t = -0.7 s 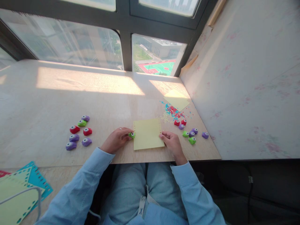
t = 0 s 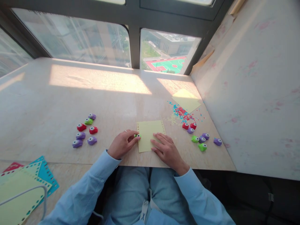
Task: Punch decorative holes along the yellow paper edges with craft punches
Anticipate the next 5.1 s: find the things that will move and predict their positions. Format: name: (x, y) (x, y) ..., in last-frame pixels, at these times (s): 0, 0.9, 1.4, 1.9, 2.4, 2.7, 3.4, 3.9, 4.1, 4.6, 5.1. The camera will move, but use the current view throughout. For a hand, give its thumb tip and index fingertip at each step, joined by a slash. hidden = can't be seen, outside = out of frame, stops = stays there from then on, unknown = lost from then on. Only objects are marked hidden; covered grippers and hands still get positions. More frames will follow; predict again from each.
left hand: (139, 137)/(139, 135) (141, 140)/(137, 137) (135, 133)/(131, 137) (141, 136)/(133, 141) (142, 135)/(134, 140) (141, 136)/(134, 140) (141, 136)/(134, 139) (140, 132)/(134, 137) (140, 132)/(133, 137) (140, 133)/(133, 137) (142, 135)/(134, 136)
right hand: (153, 148)/(150, 141) (153, 149)/(150, 141) (157, 146)/(153, 139) (158, 145)/(153, 142) (158, 145)/(153, 142) (158, 145)/(153, 142) (158, 145)/(153, 142) (158, 145)/(153, 142) (162, 142)/(158, 140) (164, 141)/(160, 139) (165, 140)/(161, 140)

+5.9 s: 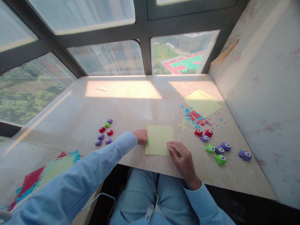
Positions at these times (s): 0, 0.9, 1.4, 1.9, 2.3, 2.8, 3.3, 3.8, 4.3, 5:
yellow paper sheet with punched edges: (160, 139) (160, 139) (160, 139) (160, 139) (160, 139) (160, 139) (160, 139) (160, 139) (160, 139) (168, 136)
green craft punch: (147, 142) (146, 142) (139, 138) (113, 153) (103, 151) (102, 149) stops
left hand: (147, 141)/(146, 139) (148, 139)/(145, 134) (137, 142)/(138, 139) (113, 156)/(112, 151) (102, 155)/(102, 149) (109, 152)/(110, 150) (145, 150)/(147, 142) (150, 147)/(151, 141) (153, 146)/(152, 140) (160, 149)/(160, 144)

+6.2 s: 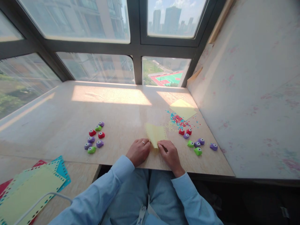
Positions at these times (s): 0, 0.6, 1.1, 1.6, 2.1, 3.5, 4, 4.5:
left hand: (149, 148)/(151, 146) (144, 134)/(145, 133) (167, 129)/(166, 129) (177, 124)/(179, 125) (173, 122)/(176, 119) (150, 146)/(151, 138) stops
right hand: (160, 145)/(157, 144) (160, 144)/(157, 143) (162, 144)/(158, 143) (164, 143)/(159, 143) (163, 143)/(158, 142) (177, 144)/(174, 143) (184, 133)/(186, 128) (183, 133)/(181, 133)

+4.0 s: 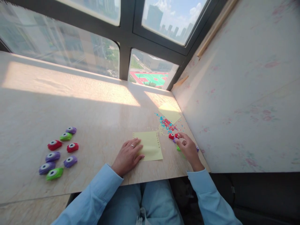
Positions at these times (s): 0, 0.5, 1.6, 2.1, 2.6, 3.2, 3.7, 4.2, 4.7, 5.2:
red craft punch: (171, 136) (171, 137) (163, 148) (160, 149) stops
right hand: (177, 139)/(177, 134) (173, 138)/(171, 137) (166, 148)/(160, 147) (163, 152)/(159, 147) (163, 152)/(162, 148) (164, 153)/(161, 148) (163, 152)/(162, 148) (164, 152)/(162, 148) (167, 148)/(167, 148) (162, 148)/(165, 150)

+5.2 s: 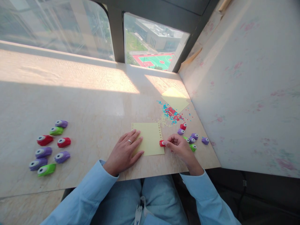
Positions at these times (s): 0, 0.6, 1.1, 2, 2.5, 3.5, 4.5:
red craft punch: (162, 143) (162, 144) (162, 144) (163, 143) (176, 138) (172, 141) (123, 139)
left hand: (142, 151)/(143, 139) (142, 151)/(144, 139) (142, 151)/(144, 139) (142, 151)/(143, 140) (140, 148)/(143, 140) (140, 148)/(143, 139) (125, 144)/(124, 135)
right hand: (163, 142)/(167, 144) (162, 141)/(167, 143) (162, 141)/(168, 142) (164, 145)/(165, 138) (176, 138)/(176, 134) (172, 142)/(173, 137) (158, 155)/(156, 148)

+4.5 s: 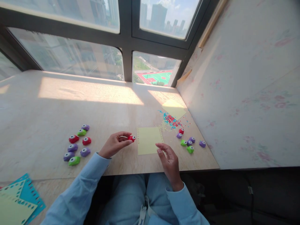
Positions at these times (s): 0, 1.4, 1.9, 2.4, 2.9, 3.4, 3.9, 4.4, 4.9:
red craft punch: (132, 138) (135, 143) (135, 142) (135, 142) (135, 141) (136, 141) (136, 142) (137, 142) (137, 146)
left hand: (133, 141)/(132, 136) (136, 146)/(137, 140) (134, 144)/(137, 139) (134, 143)/(138, 138) (134, 143)/(138, 138) (134, 143)/(138, 138) (136, 144)/(138, 139) (136, 142)/(138, 140) (135, 146)/(137, 144)
right hand: (159, 150)/(157, 145) (167, 145)/(166, 143) (163, 143)/(164, 141) (164, 142)/(164, 141) (164, 142)/(163, 140) (164, 142)/(164, 140) (162, 142)/(161, 140) (155, 150)/(152, 145) (154, 150)/(152, 145)

